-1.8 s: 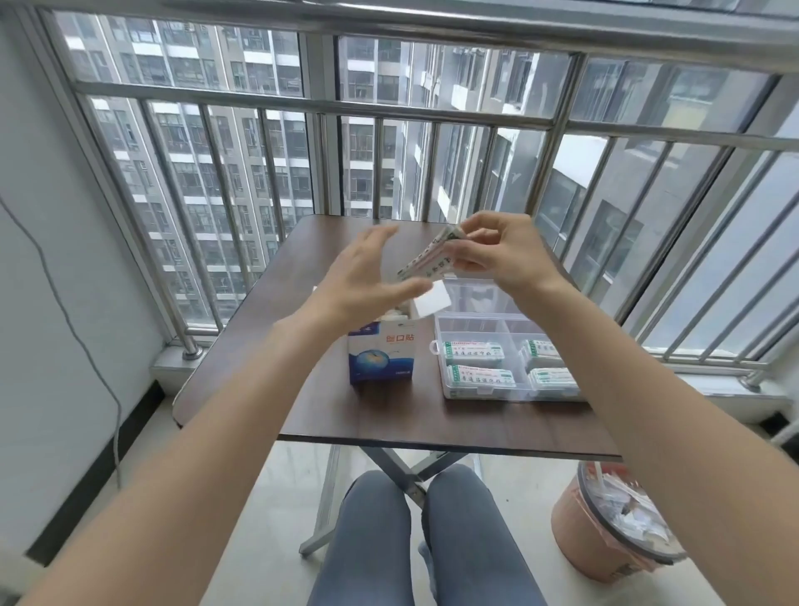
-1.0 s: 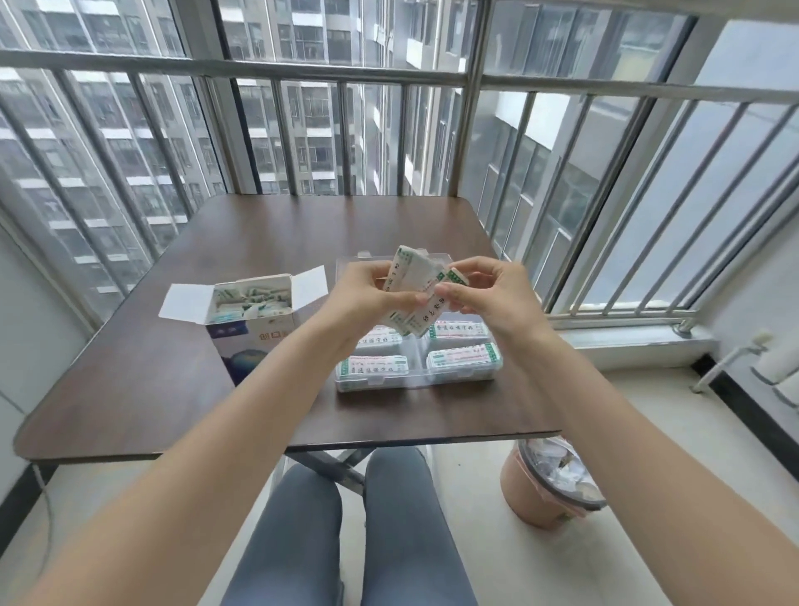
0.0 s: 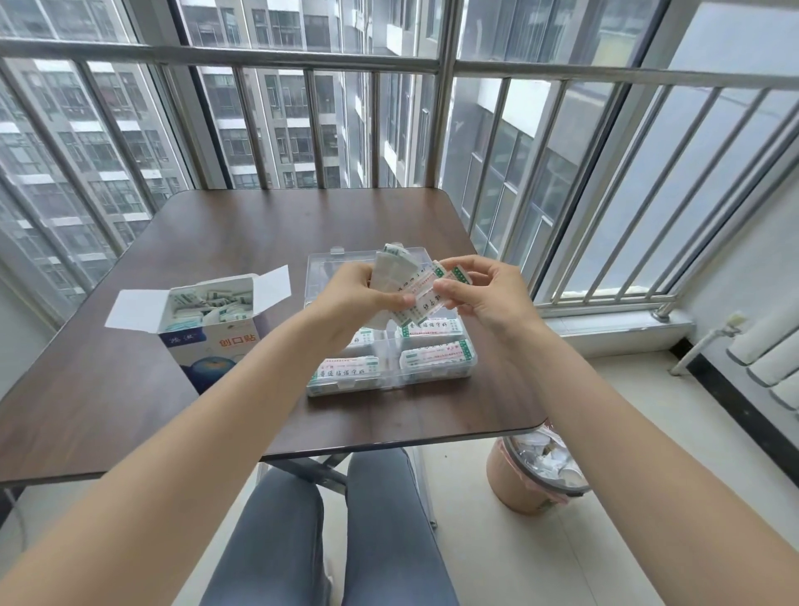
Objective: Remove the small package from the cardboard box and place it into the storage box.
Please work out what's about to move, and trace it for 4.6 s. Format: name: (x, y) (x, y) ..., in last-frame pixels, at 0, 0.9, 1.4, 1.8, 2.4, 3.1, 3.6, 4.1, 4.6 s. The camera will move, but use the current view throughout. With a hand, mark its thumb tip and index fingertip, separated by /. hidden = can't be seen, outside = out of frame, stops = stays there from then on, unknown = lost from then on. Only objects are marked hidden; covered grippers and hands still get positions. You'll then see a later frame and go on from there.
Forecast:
bunch of wrapped bandages: (392, 275) (386, 279) (380, 274) (387, 267) (385, 274) (387, 289) (394, 292) (398, 288) (391, 291)
white and green wrapped bandage: (431, 292) (427, 296) (435, 305) (433, 294) (427, 299) (419, 322) (420, 329) stops
left hand: (412, 302)/(414, 287) (404, 289)/(401, 287) (386, 287)/(388, 286) (401, 285)/(399, 277) (408, 292)/(399, 290) (403, 307)/(392, 307) (407, 317)/(390, 310) stops
right hand: (431, 285)/(436, 271) (434, 286)/(435, 279) (444, 292)/(447, 290) (444, 281)/(451, 286) (433, 293)/(439, 291) (423, 317)/(425, 315) (420, 320)/(420, 315) (429, 324)/(422, 316) (431, 324)/(426, 318)

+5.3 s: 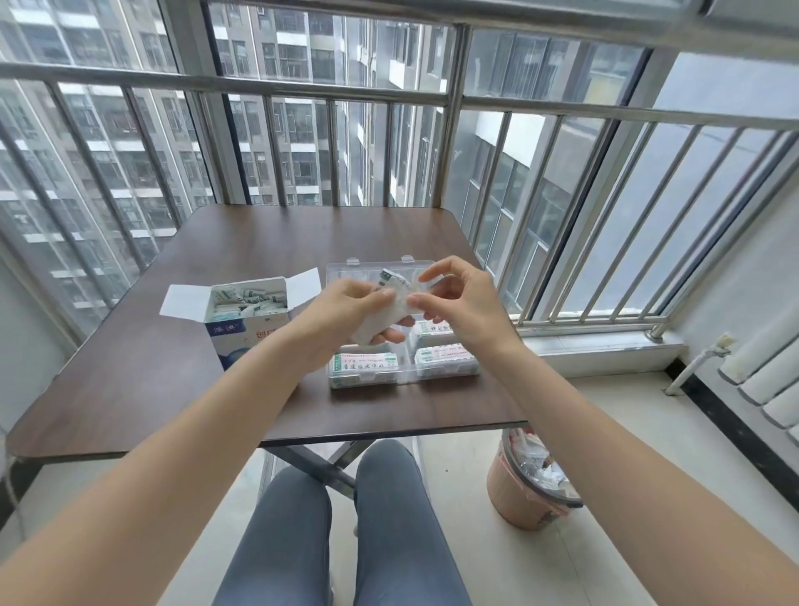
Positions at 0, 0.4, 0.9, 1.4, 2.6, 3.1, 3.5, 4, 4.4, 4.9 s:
bunch of wrapped bandages: (386, 304) (374, 295) (393, 300) (407, 310) (409, 316) (367, 316) (337, 324) (318, 312) (326, 320) (349, 335)
white and green wrapped bandage: hidden (393, 316) (432, 312) (445, 337) (440, 356) (431, 358) hidden hidden hidden hidden
white and green wrapped bandage: hidden hidden hidden hidden hidden (364, 339) (347, 349) (361, 344) (357, 357) (364, 364)
left hand: (396, 289)/(408, 307) (400, 296)/(396, 303) (415, 301)/(416, 307) (413, 310)/(414, 316) (417, 319)/(419, 326) (367, 309)/(385, 322) (351, 323)/(350, 324) (328, 302)/(325, 323) (334, 318)/(331, 339) (352, 336)/(357, 338)
right hand: (407, 301)/(420, 285) (407, 306)/(426, 309) (449, 285)/(438, 307) (460, 338)/(458, 332) (446, 351)/(452, 348) (386, 325)/(389, 314) (366, 344)/(368, 325) (379, 332)/(393, 325) (373, 351)/(379, 349) (364, 311)/(361, 321)

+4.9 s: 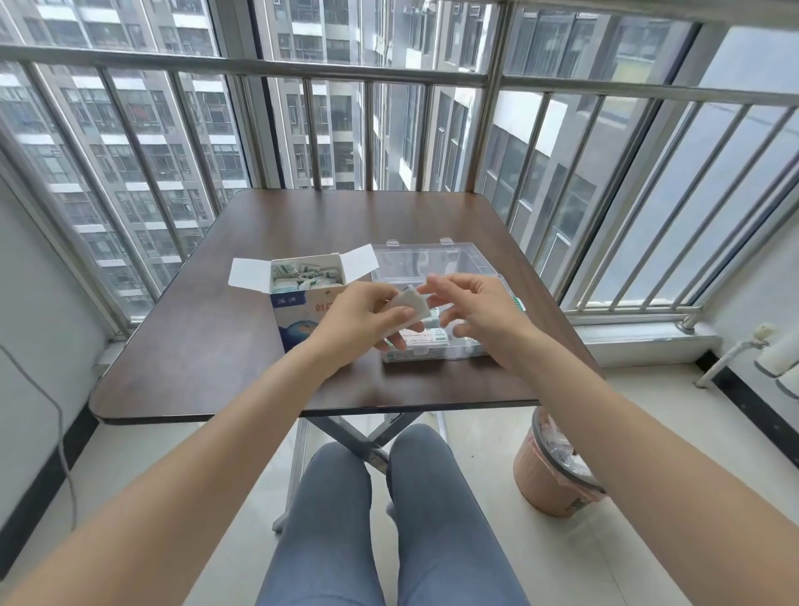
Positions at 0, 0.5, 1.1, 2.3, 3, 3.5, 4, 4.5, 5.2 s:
bunch of wrapped bandages: (407, 307) (409, 299) (388, 287) (396, 288) (407, 289) (411, 287) (420, 304) (420, 316) (415, 316)
white and green wrapped bandage: hidden hidden (405, 312) (421, 303) (416, 306) (419, 313) hidden hidden hidden
left hand: (411, 309)/(414, 311) (401, 289)/(417, 298) (403, 291)/(402, 297) (403, 299)/(393, 292) (387, 294)/(391, 291) (397, 283)/(402, 298) (391, 294)/(401, 292) (384, 306)/(392, 299) (378, 293)/(397, 284)
right hand: (424, 283)/(420, 294) (429, 297)/(433, 297) (422, 310)/(426, 301) (432, 301)/(433, 291) (422, 303)/(426, 302) (420, 292)/(419, 292) (430, 293)/(432, 294) (426, 303)/(425, 305) (441, 280)/(423, 285)

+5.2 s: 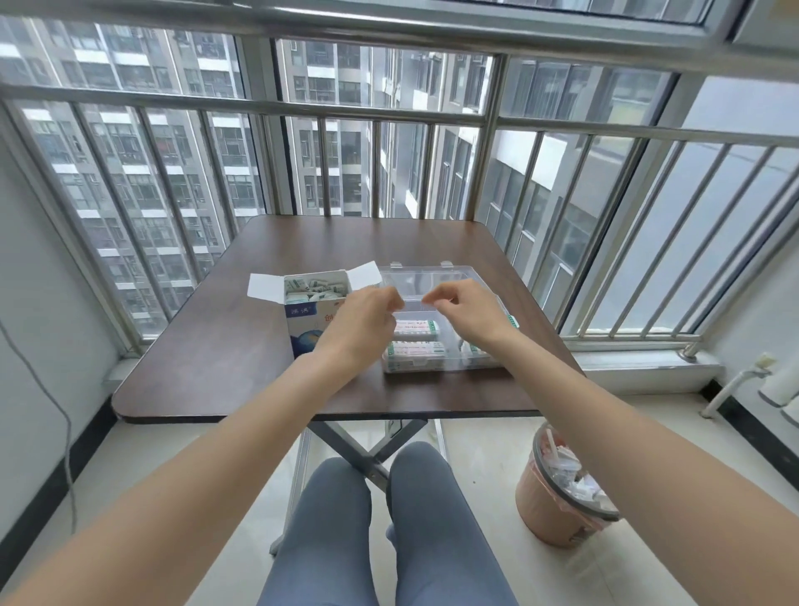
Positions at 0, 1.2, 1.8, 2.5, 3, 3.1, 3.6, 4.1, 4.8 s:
blue and white cardboard bandage box: (313, 312) (320, 327) (320, 325) (321, 327) (321, 328) (318, 322) (309, 314) stops
bunch of wrapped bandages: hidden hidden hidden hidden (332, 273) (336, 256) (404, 269) (437, 282) (401, 254)
white and green wrapped bandage: hidden hidden hidden hidden hidden hidden hidden (458, 285) (412, 320)
left hand: (380, 307)/(397, 299) (298, 339)/(297, 281) (295, 340)/(298, 281) (294, 339)/(298, 281) (297, 333)/(294, 277) (293, 329)/(288, 274) (414, 262)/(408, 256) (435, 272)/(435, 286) (398, 248)/(402, 251)
right hand: (438, 296)/(421, 302) (329, 305)/(329, 300) (327, 304)/(325, 294) (331, 304)/(331, 297) (344, 246)/(350, 247) (352, 231)/(359, 232) (419, 249)/(422, 247) (462, 272)/(460, 271) (422, 314)/(423, 309)

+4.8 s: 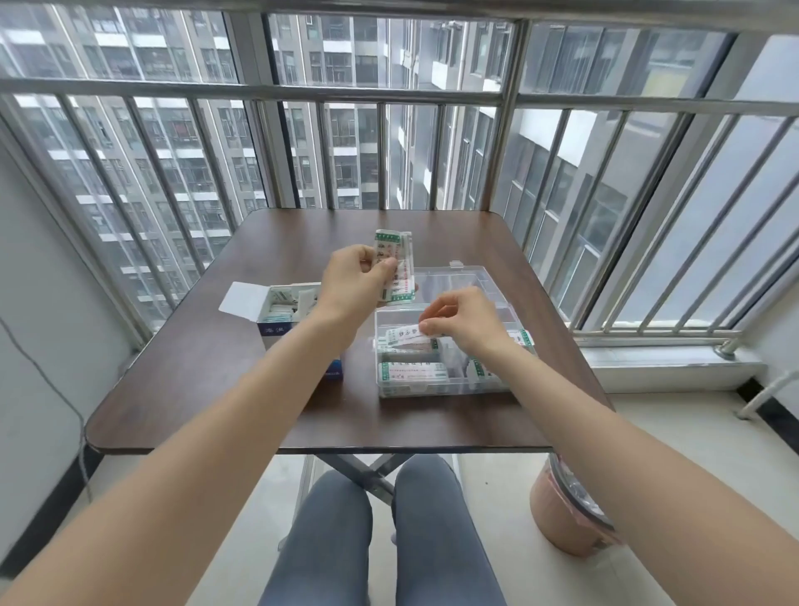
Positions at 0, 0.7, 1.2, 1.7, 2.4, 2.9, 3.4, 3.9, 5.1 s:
bunch of wrapped bandages: (395, 266) (389, 272) (409, 286) (462, 292) (462, 309) (448, 315) (419, 334) (414, 345) hidden
white and green wrapped bandage: (409, 336) (393, 344) (406, 344) hidden hidden hidden hidden hidden hidden
white and green wrapped bandage: hidden hidden hidden (426, 309) (421, 344) (421, 343) hidden hidden hidden
left hand: (391, 258)/(395, 263) (388, 265)/(395, 267) (409, 276)/(410, 283) (423, 297)/(425, 294) (407, 331)/(418, 329) (415, 293)/(420, 288) (374, 332)/(393, 313) (378, 334)/(389, 325) (291, 339)/(290, 269)
right hand: (421, 330)/(422, 325) (407, 343)/(401, 341) (413, 295)/(413, 287) (463, 296)/(460, 291) (462, 308)/(460, 303) (447, 312)/(446, 308) (412, 327)/(409, 323) (427, 342)/(419, 340) (339, 297)/(343, 294)

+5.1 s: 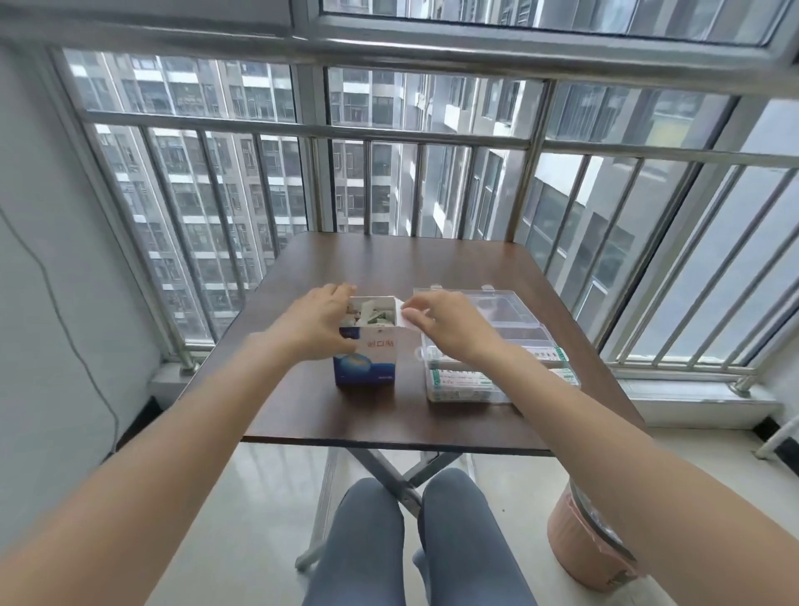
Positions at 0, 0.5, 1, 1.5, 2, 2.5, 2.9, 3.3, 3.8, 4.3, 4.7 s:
blue and white cardboard bandage box: (366, 344) (362, 352) (356, 357) (357, 356) (357, 356) (359, 353) (363, 350) (355, 341) stops
bunch of wrapped bandages: hidden hidden hidden hidden hidden hidden (360, 323) (363, 301) (409, 257) (493, 273) (506, 302)
left hand: (356, 344)/(355, 284) (355, 370)/(352, 310) (354, 374)/(352, 314) (353, 375)/(353, 316) (355, 371)/(344, 317) (354, 365)/(351, 305) (352, 356)/(354, 298) (347, 340)/(352, 284) (418, 273)/(416, 235) (483, 285)/(478, 292) (502, 313)/(491, 305)
right hand: (403, 308)/(403, 307) (367, 348)/(358, 336) (347, 350)/(345, 349) (357, 334)/(355, 342) (356, 345)/(355, 332) (359, 332)/(353, 331) (366, 310)/(365, 312) (387, 285)/(384, 283) (428, 252)/(429, 249) (510, 283)/(513, 274) (519, 309)/(524, 300)

